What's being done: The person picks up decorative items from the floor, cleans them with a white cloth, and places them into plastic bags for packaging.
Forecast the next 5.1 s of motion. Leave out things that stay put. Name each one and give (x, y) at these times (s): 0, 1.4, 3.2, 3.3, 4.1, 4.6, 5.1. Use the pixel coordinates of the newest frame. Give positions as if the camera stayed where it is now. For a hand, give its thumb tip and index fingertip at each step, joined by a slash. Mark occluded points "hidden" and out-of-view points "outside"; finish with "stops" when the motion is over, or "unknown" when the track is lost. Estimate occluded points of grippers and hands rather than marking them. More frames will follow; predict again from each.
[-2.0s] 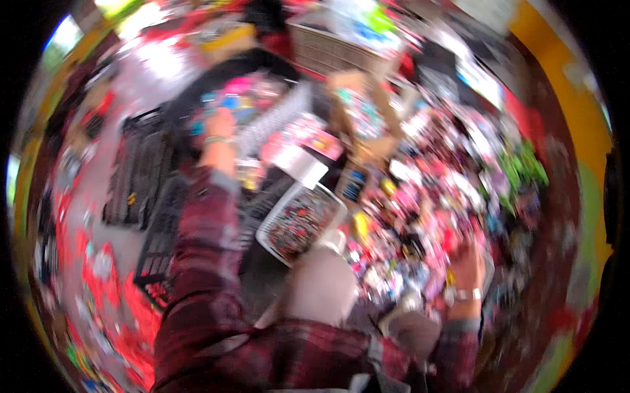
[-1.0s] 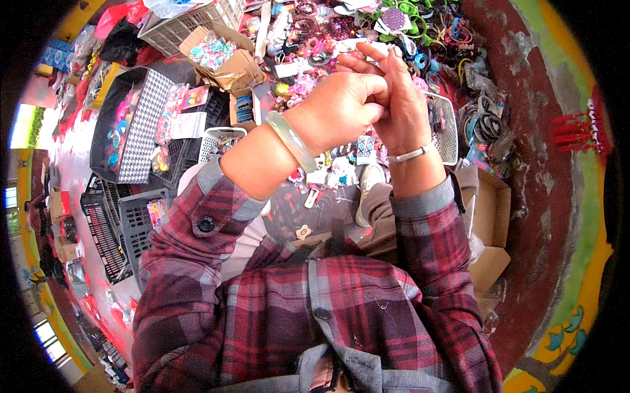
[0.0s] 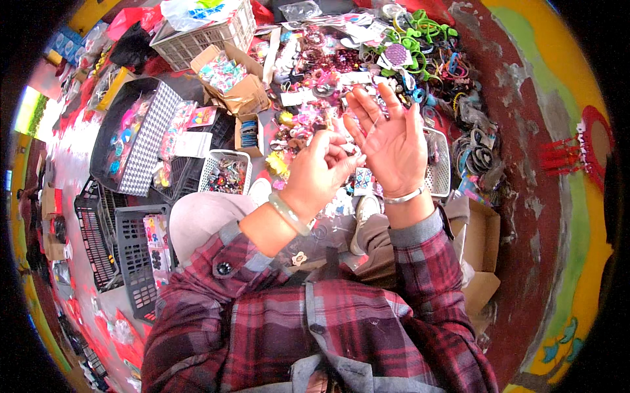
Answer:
yellow feathered crown ornament: (279, 164) (283, 172) (350, 94) (351, 92) (350, 111) (351, 128) (334, 127)
left hand: (355, 158)/(347, 145) (279, 174)/(276, 173) (334, 93)/(337, 86) (333, 93)/(336, 86) (346, 121)/(348, 104) (356, 123)/(352, 102) (348, 134)/(352, 116)
right hand: (419, 105)/(382, 84) (383, 131)/(374, 130) (384, 117)/(385, 98) (389, 111)/(389, 96) (370, 120)/(381, 92) (364, 125)/(365, 114) (356, 120)/(354, 114)

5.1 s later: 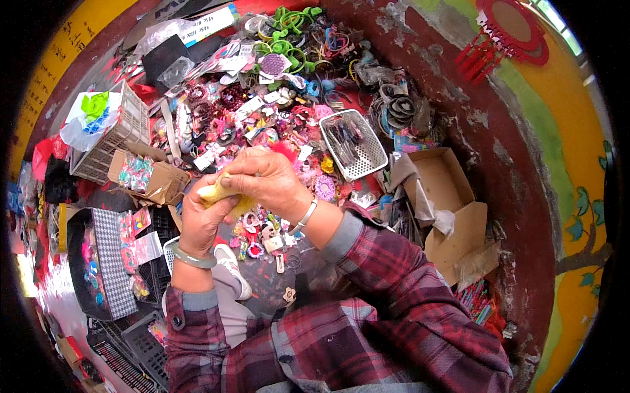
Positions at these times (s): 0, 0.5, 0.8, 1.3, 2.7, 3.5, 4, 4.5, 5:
yellow feathered crown ornament: (224, 195) (236, 192) (235, 196) (243, 186) (256, 183) (207, 212) (212, 217) (230, 212) (212, 213)
white cloth: (444, 222) (444, 222) (444, 222) (444, 222) (471, 210) (182, 221) (184, 218) (208, 191) (201, 219)
left hand: (235, 197)/(231, 177) (209, 184)/(228, 168) (232, 186)/(236, 174) (244, 193)/(243, 172) (251, 185)/(255, 171) (219, 218)/(219, 201) (232, 221)/(233, 199) (238, 221)/(240, 207) (219, 213)/(222, 193)
right hand: (230, 184)/(227, 180) (240, 172)/(236, 170) (237, 179)/(233, 175) (246, 163)/(242, 168) (477, 206)/(472, 204) (217, 184)/(215, 195) (224, 203)/(214, 190) (235, 161)/(226, 154) (223, 198)/(217, 186)

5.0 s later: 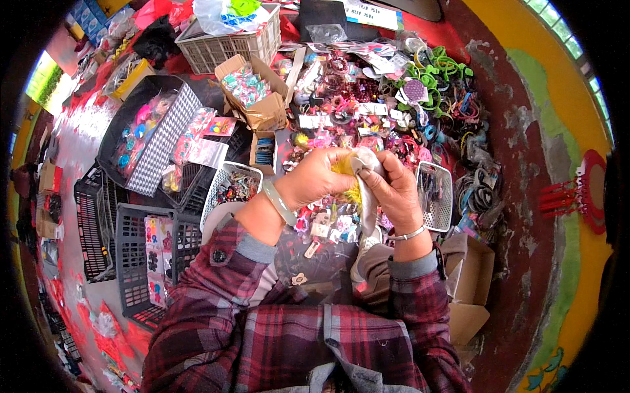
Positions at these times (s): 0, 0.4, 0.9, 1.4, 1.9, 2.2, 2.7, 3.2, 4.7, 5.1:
yellow feathered crown ornament: (348, 177) (356, 183) (346, 176) (342, 183) (351, 182) (351, 175) (349, 176) (350, 163) (362, 163) (362, 163)
white cloth: (367, 179) (380, 174) (368, 180) (355, 172) (370, 167) (395, 164) (373, 172) (384, 165) (378, 178) (372, 184)
left hand: (357, 182)/(367, 168) (356, 184)/(362, 173) (354, 184)/(361, 172) (350, 190)/(360, 176) (352, 193)/(361, 184) (349, 179)/(355, 168) (354, 188)/(359, 174) (348, 167)/(352, 149) (350, 177)/(363, 153) (350, 176)/(362, 154)
right hand: (365, 173)/(365, 160) (384, 161)/(374, 151) (368, 170)/(364, 156) (364, 174)/(363, 162) (378, 155)/(370, 153) (410, 154)/(394, 148) (387, 154)/(373, 154) (392, 161)/(380, 154) (381, 159)/(369, 161) (387, 157)/(375, 155)

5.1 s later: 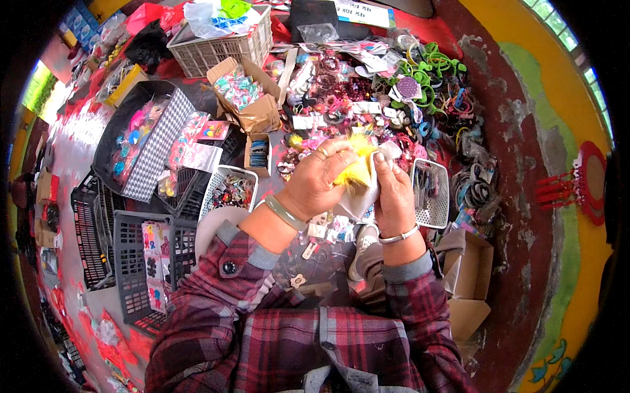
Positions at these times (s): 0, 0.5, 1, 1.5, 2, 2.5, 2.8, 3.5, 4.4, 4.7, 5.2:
yellow feathered crown ornament: (356, 163) (348, 183) (347, 186) (344, 183) (348, 174) (351, 176) (343, 167) (349, 169) (351, 180) (344, 185) (348, 180)
white cloth: (366, 185) (374, 173) (364, 160) (359, 171) (391, 164) (387, 161) (380, 164) (396, 159) (381, 158) (357, 165) (375, 168)
left hand: (344, 177)/(356, 154) (349, 192)/(353, 183) (346, 194)/(353, 185) (349, 186)/(356, 177) (344, 177)/(345, 170) (347, 175)/(350, 166) (339, 166)/(345, 158) (342, 172)/(347, 164) (346, 184)/(353, 175) (348, 189)/(358, 179) (347, 182)/(352, 174)
right hand: (381, 156)/(369, 155) (371, 180)/(365, 165) (358, 163)/(358, 160) (356, 176)/(355, 167) (396, 156)/(389, 148) (392, 154)/(385, 148) (379, 165)/(372, 157) (406, 151)/(397, 146) (374, 165)/(369, 157) (352, 172)/(355, 162) (369, 169)/(363, 165)

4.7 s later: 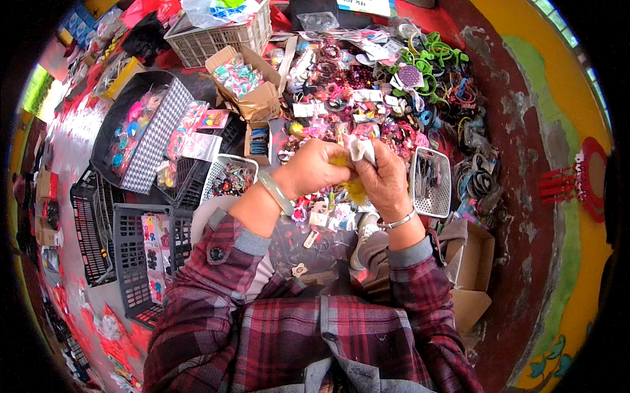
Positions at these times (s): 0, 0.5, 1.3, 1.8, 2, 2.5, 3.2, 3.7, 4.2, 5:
yellow feathered crown ornament: (348, 171) (352, 166) (350, 150) (358, 156) (362, 152) (355, 151) (341, 130) (348, 160) (343, 166) (351, 161)
white cloth: (361, 150) (379, 154) (389, 153) (394, 147) (408, 148) (396, 153) (403, 155) (369, 157) (358, 153) (368, 145)
left hand: (352, 175)/(362, 165) (350, 168)/(356, 159) (345, 146)/(348, 141) (353, 150)/(358, 142) (346, 148)/(352, 139) (347, 147)/(351, 137) (328, 131)/(333, 117) (356, 167)/(359, 158) (352, 174)/(360, 161) (354, 163)/(362, 151)
right hand: (356, 158)/(359, 147) (374, 155)/(367, 151) (385, 150)/(380, 144) (388, 143)/(384, 138) (410, 141)/(408, 134) (391, 151)/(389, 141) (413, 143)/(410, 139) (365, 163)/(368, 140) (361, 162)/(361, 146) (371, 150)/(371, 142)

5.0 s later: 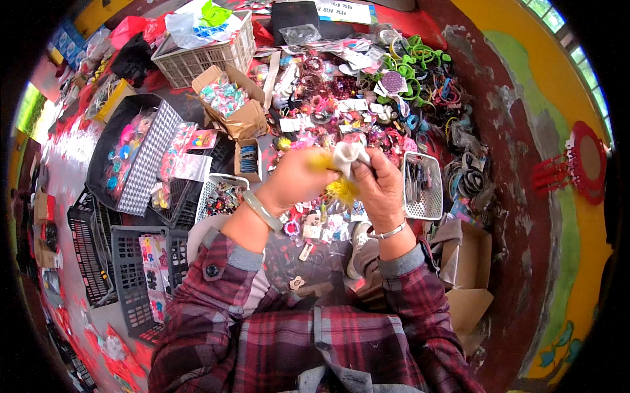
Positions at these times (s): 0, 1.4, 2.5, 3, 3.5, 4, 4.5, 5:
yellow feathered crown ornament: (334, 175) (334, 153) (346, 162) (337, 173) (350, 168) (340, 175) (329, 182) (326, 185)
white cloth: (349, 158) (350, 178) hidden hidden hidden hidden hidden hidden
left hand: (337, 177)/(344, 165) (329, 156)/(317, 114) (340, 169)/(346, 147) (327, 178)/(334, 150) (250, 159)/(254, 150) (210, 194)/(208, 193) (209, 177)/(209, 176) (203, 179)/(207, 183)
right hand: (353, 163)/(352, 154) (362, 188)/(356, 181) (462, 224)/(458, 224) (362, 157)/(336, 162) (363, 163)/(346, 157) (354, 169)/(345, 166) (341, 177)/(332, 172) (338, 179)/(328, 174)

